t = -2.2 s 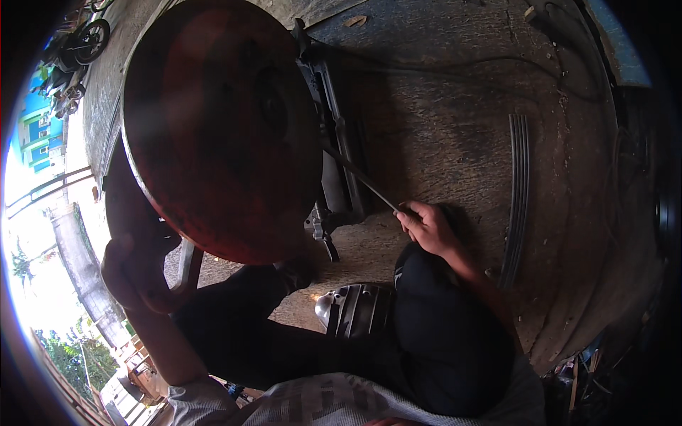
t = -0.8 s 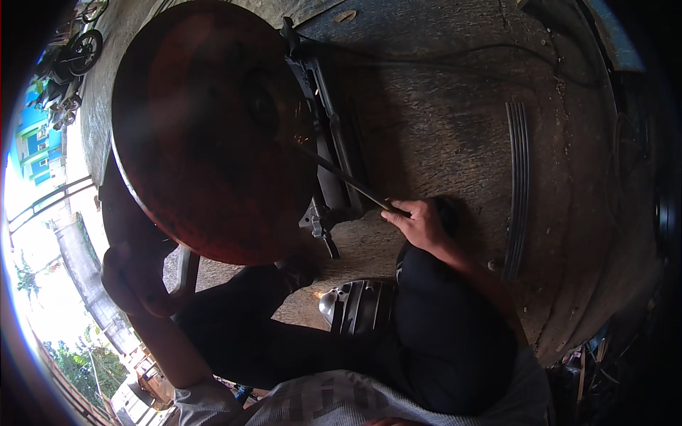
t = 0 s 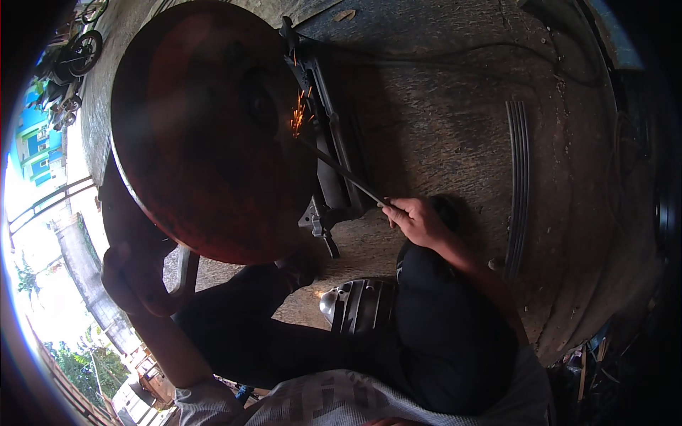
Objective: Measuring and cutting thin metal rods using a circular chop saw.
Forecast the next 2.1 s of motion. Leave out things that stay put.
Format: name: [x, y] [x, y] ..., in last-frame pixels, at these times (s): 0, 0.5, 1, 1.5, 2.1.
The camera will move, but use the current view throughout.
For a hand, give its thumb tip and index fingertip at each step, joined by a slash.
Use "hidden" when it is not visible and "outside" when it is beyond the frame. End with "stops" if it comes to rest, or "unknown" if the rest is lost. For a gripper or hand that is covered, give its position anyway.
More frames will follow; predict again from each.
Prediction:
right hand: [385, 209]/[386, 215] [384, 213]/[388, 205] [395, 199]/[393, 198] [394, 202]/[396, 199] [394, 199]/[397, 191]

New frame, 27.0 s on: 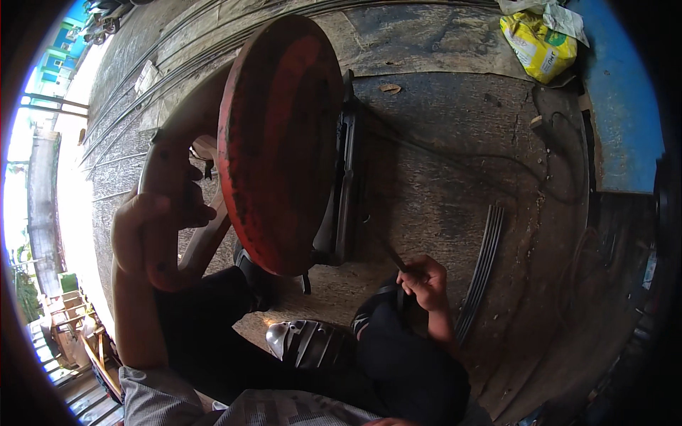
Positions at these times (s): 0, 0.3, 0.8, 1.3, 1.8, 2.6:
red circular chop saw: [261, 154] [263, 158] [263, 157] [265, 157] [263, 161] [253, 169]
thin metal rod: [405, 269] [404, 273] [413, 273] [411, 272] [415, 241] [391, 236]
right hand: [404, 276]/[403, 267] [412, 284]/[406, 277] [426, 283]/[408, 286] [410, 282]/[404, 273] [412, 245]/[413, 233] [388, 238]/[391, 230]

